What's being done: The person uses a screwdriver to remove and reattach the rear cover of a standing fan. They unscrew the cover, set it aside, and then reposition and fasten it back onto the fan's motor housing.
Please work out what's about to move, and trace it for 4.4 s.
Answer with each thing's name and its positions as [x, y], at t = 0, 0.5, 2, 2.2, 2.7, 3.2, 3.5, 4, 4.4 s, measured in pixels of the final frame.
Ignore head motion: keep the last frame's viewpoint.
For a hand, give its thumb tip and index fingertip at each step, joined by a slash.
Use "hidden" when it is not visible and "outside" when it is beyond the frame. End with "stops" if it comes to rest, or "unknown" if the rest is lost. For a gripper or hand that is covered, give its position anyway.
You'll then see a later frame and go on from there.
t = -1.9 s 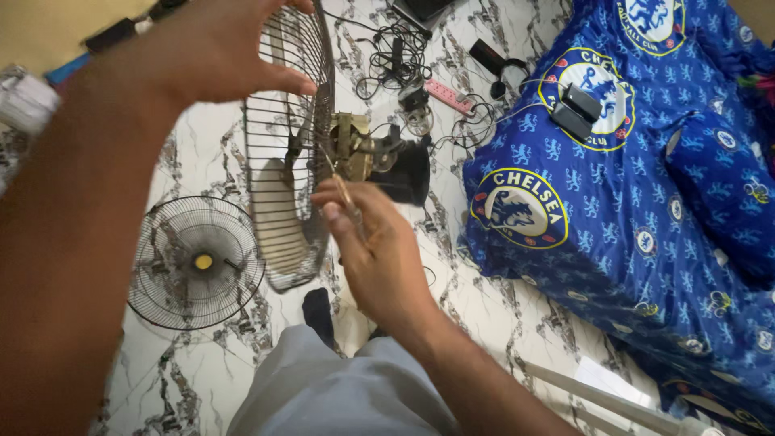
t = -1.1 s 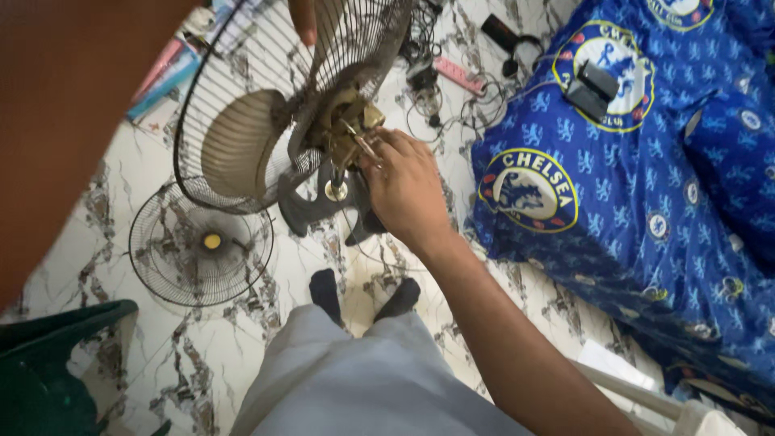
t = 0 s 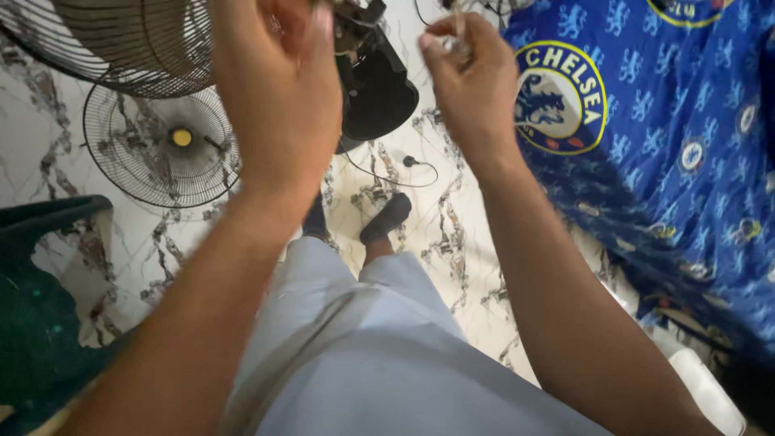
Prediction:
screwdriver with clear handle: [460, 27] [422, 22] outside outside outside outside outside [430, 33] [430, 39]
left hand: [327, 20]/[297, 12] [338, 46]/[324, 43] [331, 29]/[337, 52] [328, 29]/[334, 55] [334, 33]/[322, 39] [359, 16]/[347, 13] [360, 15]/[348, 10] [387, 78]/[359, 76] [373, 76]/[356, 73]
right hand: [427, 42]/[436, 38] [380, 19]/[391, 16] [350, 19]/[364, 10] outside [354, 10]/[357, 2] [376, 11]/[380, 5] [376, 13]/[383, 5] [416, 39]/[422, 49] [413, 52]/[420, 49]

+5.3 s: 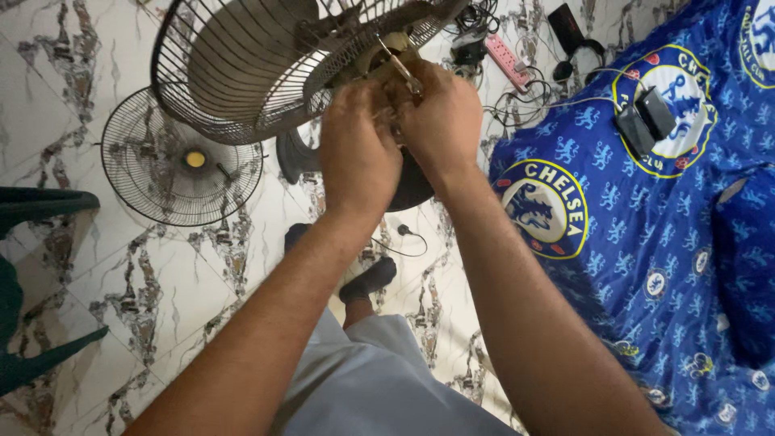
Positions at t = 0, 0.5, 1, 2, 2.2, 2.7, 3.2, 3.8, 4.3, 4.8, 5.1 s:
screwdriver with clear handle: [400, 67] [406, 70] [416, 69] [423, 70] [420, 64] [429, 75] [427, 81] [481, 139] [502, 99] [473, 97] [520, 89]
standing fan with wire guard: [321, 51] [324, 57] [333, 50] [349, 35] [347, 34] [348, 38] [350, 39] [353, 34] [393, 32] [411, 32] [421, 49]
left hand: [382, 115]/[375, 85] [382, 121]/[381, 86] [395, 90]/[400, 77] [395, 91]/[404, 79] [393, 96]/[406, 78] [395, 94]/[404, 83] [399, 95]/[405, 82] [447, 148]/[411, 111] outside [383, 90]/outside [461, 178]/[414, 79]
right hand: [398, 84]/[405, 64] [406, 81]/[411, 68] [415, 89]/[414, 76] [421, 84]/[424, 80] [420, 86]/[426, 81] [424, 92]/[423, 78] [432, 101]/[432, 77] [464, 139]/[458, 129] [483, 90]/[494, 51] [448, 94]/[446, 60] [481, 82]/[485, 60]

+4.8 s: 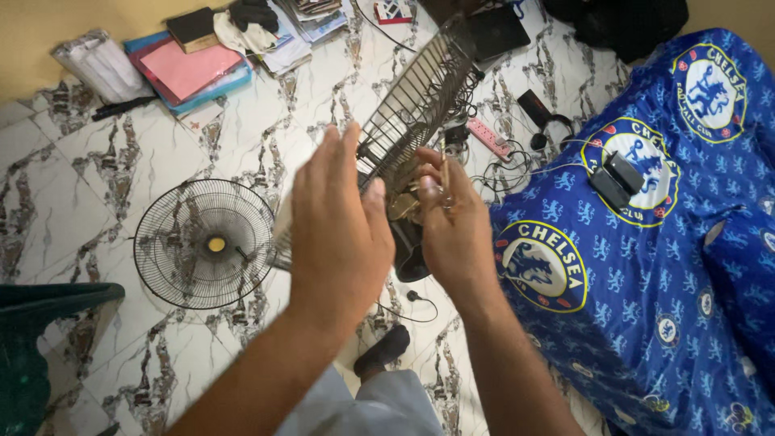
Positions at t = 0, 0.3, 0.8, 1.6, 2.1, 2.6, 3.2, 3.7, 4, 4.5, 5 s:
screwdriver with clear handle: [446, 179] [477, 173] [507, 159] [542, 125] [457, 195] [424, 190] [431, 181] [426, 184] [423, 175] stops
standing fan with wire guard: [394, 139] [402, 151] [420, 149] [429, 135] [414, 147] [405, 148] [398, 146] [391, 146] [389, 155] [400, 171] [403, 173]
left hand: [378, 186]/[348, 130] [443, 242]/[399, 177] [489, 249]/[476, 180] [541, 220]/[516, 134] [437, 189]/[420, 170] [422, 175]/[390, 168] [405, 175]/[389, 188] [397, 173]/[390, 175] [390, 168]/[362, 172] [383, 166]/[357, 173] [379, 171]/[355, 170]
right hand: [426, 180]/[422, 155] [447, 172]/[449, 154] [481, 175]/[488, 139] [527, 139]/[516, 109] [487, 196]/[483, 185] [441, 200]/[439, 169] [446, 191]/[441, 181] [436, 197]/[435, 184] [437, 190]/[443, 171] [425, 183]/[431, 174] [431, 187]/[431, 175]

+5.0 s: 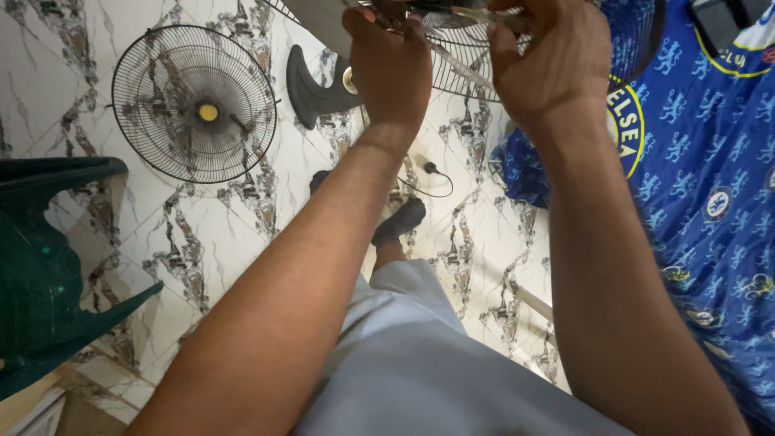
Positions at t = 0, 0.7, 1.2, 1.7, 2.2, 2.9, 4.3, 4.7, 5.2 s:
screwdriver with clear handle: [478, 15] [461, 93] [448, 151] [502, 58] [477, 33] [490, 26] [474, 6] [473, 6] [461, 24]
standing fan with wire guard: [448, 22] [440, 21] [455, 20] [467, 44] [450, 3] outside outside outside outside
left hand: [411, 14]/[374, 13] outside/[401, 20] outside/[406, 21] [380, 14]/[402, 35] [426, 15]/outside [426, 11]/[412, 9] [433, 11]/[417, 15] [432, 15]/[420, 18] [434, 22]/[423, 22]
right hand: [499, 30]/[503, 6] outside/[542, 6] [481, 175]/[483, 158] [508, 79]/[517, 61] [496, 39]/[496, 31] [516, 29]/[508, 28] [515, 11]/[504, 12] outside/[493, 21] [473, 31]/[467, 31]

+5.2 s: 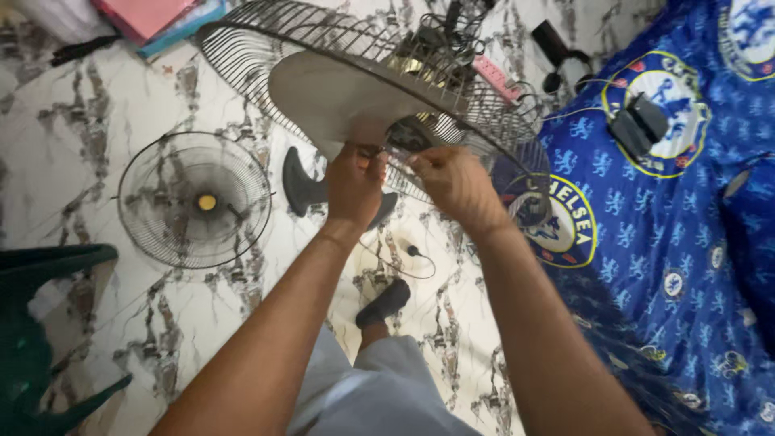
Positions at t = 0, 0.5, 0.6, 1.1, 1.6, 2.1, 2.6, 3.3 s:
screwdriver with clear handle: [402, 157] [400, 155] [398, 150] [393, 150] [398, 149] [389, 145] [392, 143] [404, 183]
standing fan with wire guard: [385, 115] [388, 109] [386, 107] [383, 105] [387, 104] [378, 96] [380, 93] [382, 117]
left hand: [383, 151]/[375, 150] [383, 149]/[373, 147] [383, 148]/[373, 147] [383, 149]/[378, 147] [387, 151]/[377, 151] [382, 148]/[377, 145] [384, 136]/[378, 145] [379, 163]/[380, 154]
right hand: [411, 164]/[408, 160] [401, 163]/[407, 159] [406, 159]/[417, 175] [407, 167]/[401, 154] [420, 163]/[405, 157] [409, 155]/[397, 149] [405, 159]/[393, 154] [420, 194]/[428, 195]

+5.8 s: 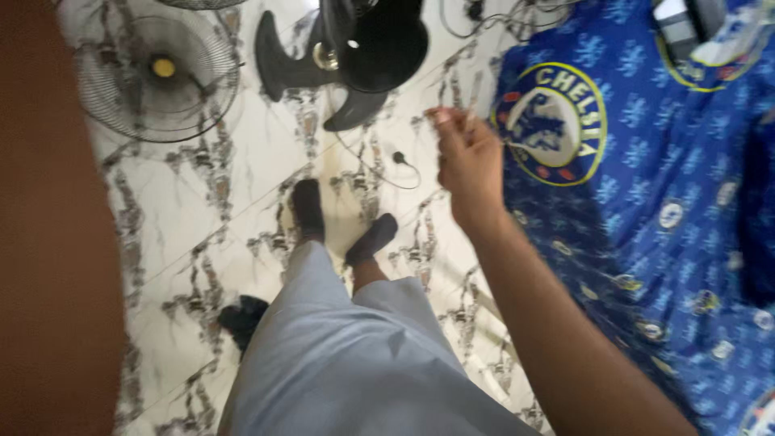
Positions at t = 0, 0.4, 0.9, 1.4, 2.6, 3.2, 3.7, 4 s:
screwdriver with clear handle: [509, 143] [516, 60] [463, 104] [465, 160] [413, 155] [430, 183] hidden hidden
standing fan with wire guard: [325, 24] outside stops
black plastic motor cover: [381, 46] [381, 46] [381, 46] [399, 106] [413, 95] [411, 92] [417, 93] [409, 88]
left hand: outside [303, 25]/outside [306, 31]/outside [390, 115]/[345, 77] [338, 149]/[310, 86] [358, 144]/[394, 112] [379, 139]/[399, 147] [379, 145]/[410, 146]
right hand: [444, 115]/[432, 116] [482, 56]/[470, 57] [455, 100]/[466, 54] [445, 151]/[472, 115] [375, 159]/[436, 109] [399, 178]/[465, 146] [391, 147]/[456, 170] [404, 145]/[449, 170]

